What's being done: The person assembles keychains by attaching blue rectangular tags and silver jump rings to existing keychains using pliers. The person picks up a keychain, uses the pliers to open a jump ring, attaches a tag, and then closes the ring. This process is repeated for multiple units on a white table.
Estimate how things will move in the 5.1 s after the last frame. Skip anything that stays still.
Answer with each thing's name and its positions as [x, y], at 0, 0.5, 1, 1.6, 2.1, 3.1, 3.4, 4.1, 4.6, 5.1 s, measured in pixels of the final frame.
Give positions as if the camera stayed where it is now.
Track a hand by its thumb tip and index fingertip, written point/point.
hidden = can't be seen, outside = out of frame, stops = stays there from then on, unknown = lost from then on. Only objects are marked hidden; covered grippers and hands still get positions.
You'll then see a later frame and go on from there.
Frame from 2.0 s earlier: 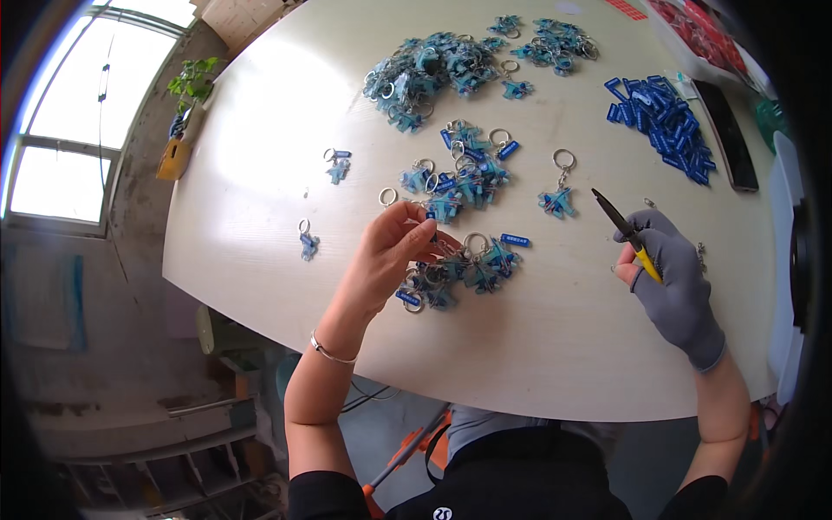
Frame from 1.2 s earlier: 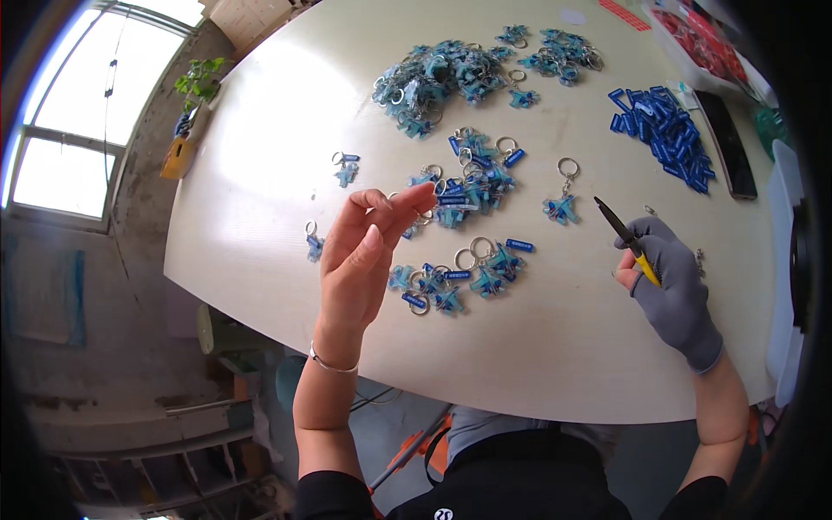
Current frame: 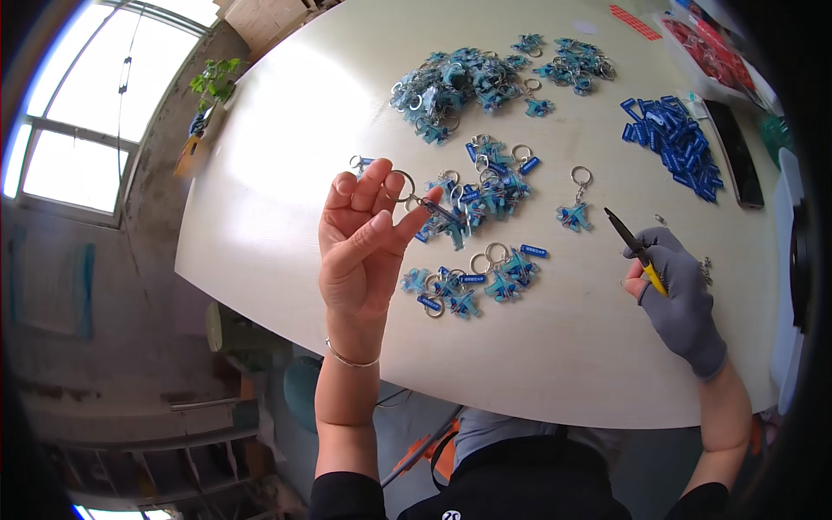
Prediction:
teal charm keychain with blue tag: [438, 214] [430, 220] [360, 202] [339, 190] stops
teal charm keychain with blue tag: [499, 285] [499, 285] [499, 285] [499, 285] [499, 285] [499, 285] [491, 286] [470, 258] [466, 234] [445, 227]
left hand: [386, 219]/[345, 190] [382, 230]/[335, 207] [329, 190]/[315, 183] [452, 229]/[452, 221] [481, 233]/[476, 234] [471, 266]/[459, 260] [465, 264]/[458, 255] [451, 260]/[450, 254] [444, 237]/[446, 231] [445, 284]/[444, 267]

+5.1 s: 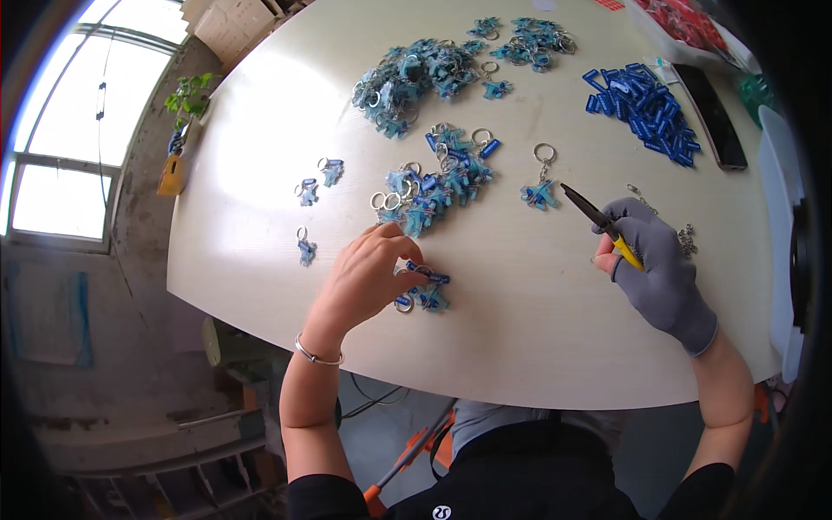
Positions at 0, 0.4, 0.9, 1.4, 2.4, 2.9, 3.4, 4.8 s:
teal charm keychain with blue tag: [419, 273] [424, 279] [421, 262] [434, 247] [445, 224] stops
teal charm keychain with blue tag: [430, 298] [430, 298] [430, 298] [430, 298] [426, 275] [412, 257] [406, 247] hidden
teal charm keychain with blue tag: [402, 300] [402, 300] [402, 300] [402, 300] [402, 300] [402, 300] [392, 303] [408, 265]
pile of tagged teal keychains: [439, 179] [439, 179] [439, 179] [439, 179] [439, 179] [439, 179] [439, 179] [426, 199]
left hand: [418, 276]/[415, 259] [409, 270]/[405, 266] [386, 221]/[388, 228] [396, 199]/[398, 209] [398, 271]/[387, 265] [374, 225]/[376, 225] [396, 321]/[401, 300] [485, 195]/[488, 151]

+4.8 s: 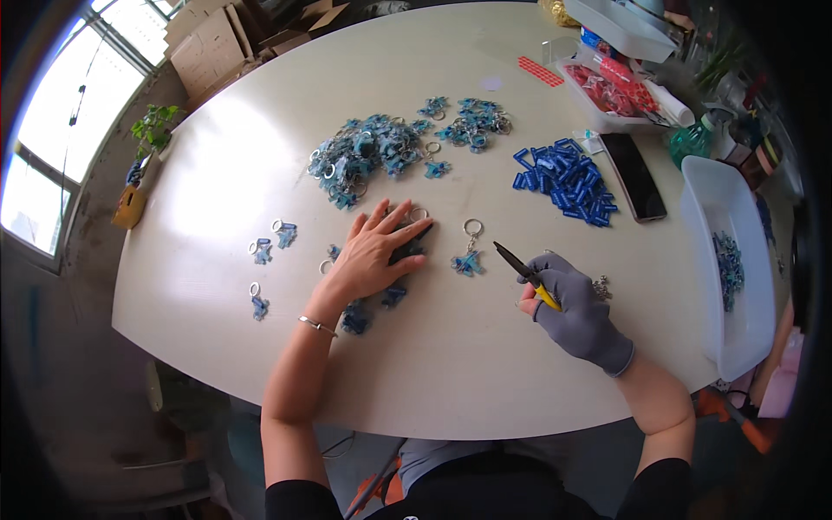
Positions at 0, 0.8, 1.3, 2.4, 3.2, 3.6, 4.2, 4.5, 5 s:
yellow-handled pliers: [533, 278] [547, 261] [545, 263] [545, 266] [553, 259] [552, 259] [556, 263] [554, 264] [571, 261]
pile of tagged teal keychains: [376, 266] [365, 293] stops
teal charm keychain: [468, 259] [471, 273] [471, 285] [519, 289] [518, 281] [516, 279] [520, 276] [521, 283] [528, 281]
left hand: [424, 261]/[428, 222] [477, 293]/[462, 275] [472, 269]/[461, 253] [495, 266]/[492, 268] [514, 270]/[510, 269] [515, 275]/[498, 253] [516, 283]/[502, 270] [519, 283]/[502, 270] [525, 293]/[527, 265]
right hand: [527, 301]/[531, 300] [540, 283]/[539, 281] [536, 284]/[538, 280] [531, 293]/[535, 288] [533, 286]/[537, 278] [529, 285]/[536, 279] [533, 284]/[542, 282] [538, 281]/[548, 279] [547, 275]/[552, 275]

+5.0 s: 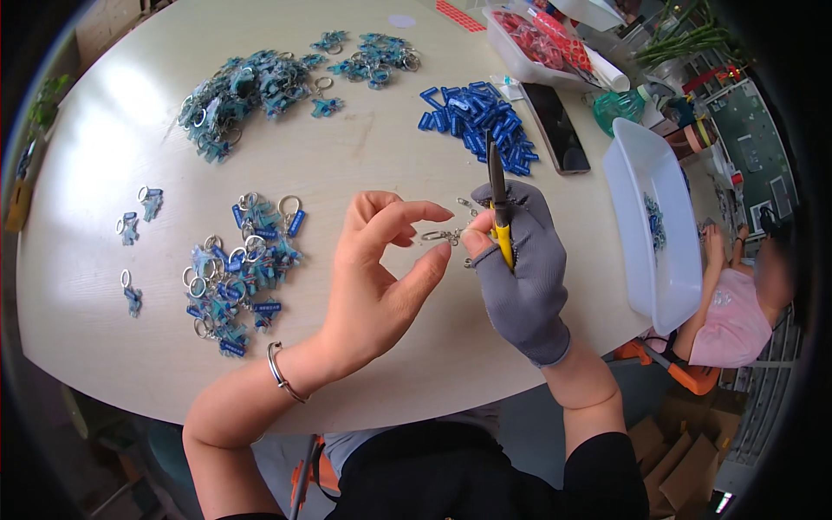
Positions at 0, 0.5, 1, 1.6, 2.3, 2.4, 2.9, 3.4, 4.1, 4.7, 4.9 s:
yellow-handled pliers: [501, 212] [511, 226] [485, 239] [483, 202] [496, 159] [476, 175] [452, 200] [497, 215] [498, 225] [483, 250] [505, 252]
teal charm keychain: [452, 238] [461, 255] [442, 260] [432, 265] [433, 261] [441, 270] [451, 282] [448, 281] [447, 282] [436, 281] [455, 280]
blue rectangular tag: hidden hidden hidden hidden [478, 178] [457, 208] [446, 231] [463, 259] [458, 262] [448, 265] [467, 264]
left hand: [443, 252]/[444, 218] [452, 259]/[458, 234] [431, 257]/[439, 242] [421, 258]/[427, 251] [416, 256]/[425, 250] [430, 259]/[434, 254] [441, 270]/[443, 262] [438, 264]/[439, 260] [429, 265]/[437, 262] [426, 260]/[433, 257] [447, 267]/[451, 259]
right hand: [470, 229]/[476, 229] [466, 246]/[471, 236] [460, 252]/[471, 231] [472, 226]/[480, 219] [482, 186]/[489, 182] [460, 212]/[466, 205] [452, 237]/[460, 218] [474, 252]/[480, 246] [469, 258]/[480, 251] [460, 276]/[470, 257] [478, 275]/[486, 255]

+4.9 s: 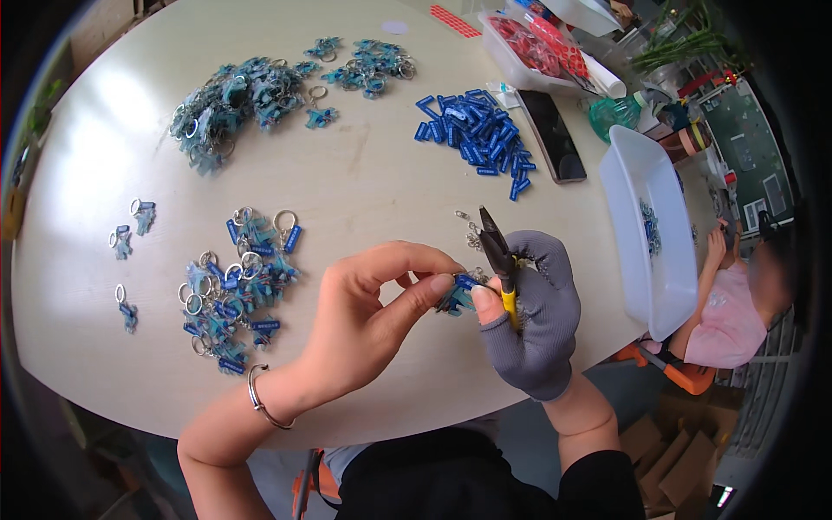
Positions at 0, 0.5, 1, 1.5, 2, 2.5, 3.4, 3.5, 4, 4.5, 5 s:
yellow-handled pliers: [504, 269] [502, 264] [500, 263] [478, 263] [513, 292] [512, 285] [516, 294] [517, 295] [519, 306] [510, 310] [512, 315]
teal charm keychain: [455, 298] [458, 309] [461, 310] [442, 300] [436, 305] [431, 298] [436, 276] [441, 278] [437, 284] [439, 290] [437, 282]
blue rectangular tag: [467, 282] [466, 287] [467, 288] [458, 287] [448, 284] [457, 291] hidden hidden hidden hidden hidden
left hand: [447, 285]/[451, 277] [449, 291]/[454, 279] [455, 304]/[453, 263] [443, 295]/[422, 260] [440, 286]/[418, 259] [434, 279]/[422, 256] [433, 280]/[441, 256] [431, 280]/[438, 258] [423, 288]/[429, 263] [418, 288]/[430, 269] [414, 289]/[431, 271]
right hand: [478, 292]/[486, 272] [480, 298]/[487, 280] [481, 298]/[497, 288] [466, 301]/[487, 297] [521, 307]/[536, 290] [536, 298]/[536, 268] [521, 318]/[536, 297] [521, 322]/[536, 298] [510, 331]/[539, 309] [504, 336]/[529, 317] [516, 338]/[532, 320]

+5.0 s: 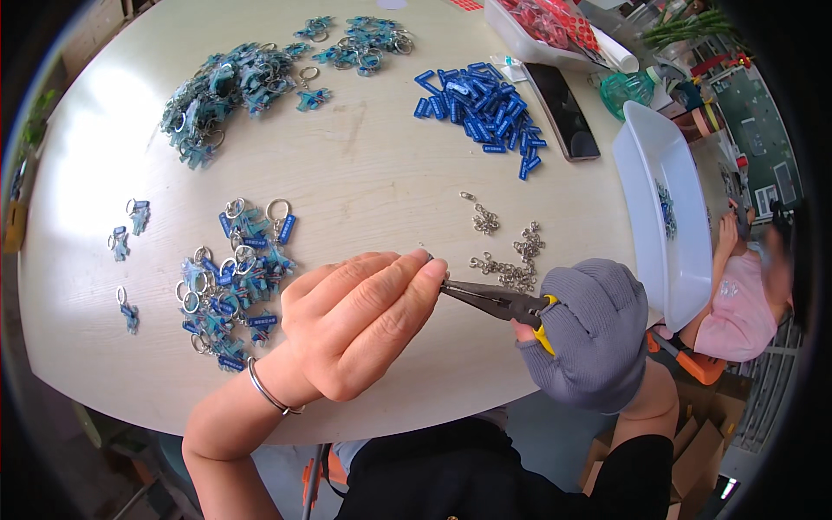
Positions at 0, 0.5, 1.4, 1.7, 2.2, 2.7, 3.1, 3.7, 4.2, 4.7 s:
yellow-handled pliers: [523, 307] [523, 295] [506, 244] [515, 241] [531, 229] [550, 167] [480, 179] [493, 200] [472, 239] [468, 245]
teal charm keychain: [439, 274] [364, 277] [280, 280] [280, 280] hidden hidden hidden hidden hidden hidden
teal charm keychain: [312, 97] [312, 97] [312, 97] [327, 130] [350, 146] [354, 187] [392, 240] [395, 251] [396, 255] [366, 234]
left hand: [415, 282]/[432, 264] [424, 280]/[444, 259] [300, 134]/[298, 100] [331, 152]/[336, 125] [366, 168]/[330, 150] [369, 211]/[351, 207] [414, 255]/[413, 245] [426, 266]/[424, 252] [427, 274]/[427, 257] [396, 244]/[394, 232]
right hand: [526, 331]/[544, 313] [526, 325]/[550, 313] [496, 270]/[523, 267] [504, 264]/[531, 261] [516, 250]/[542, 247] [548, 190]/[554, 190] [488, 203]/[496, 195] [502, 229]/[508, 217] [496, 253]/[493, 243] [492, 258]/[491, 247]

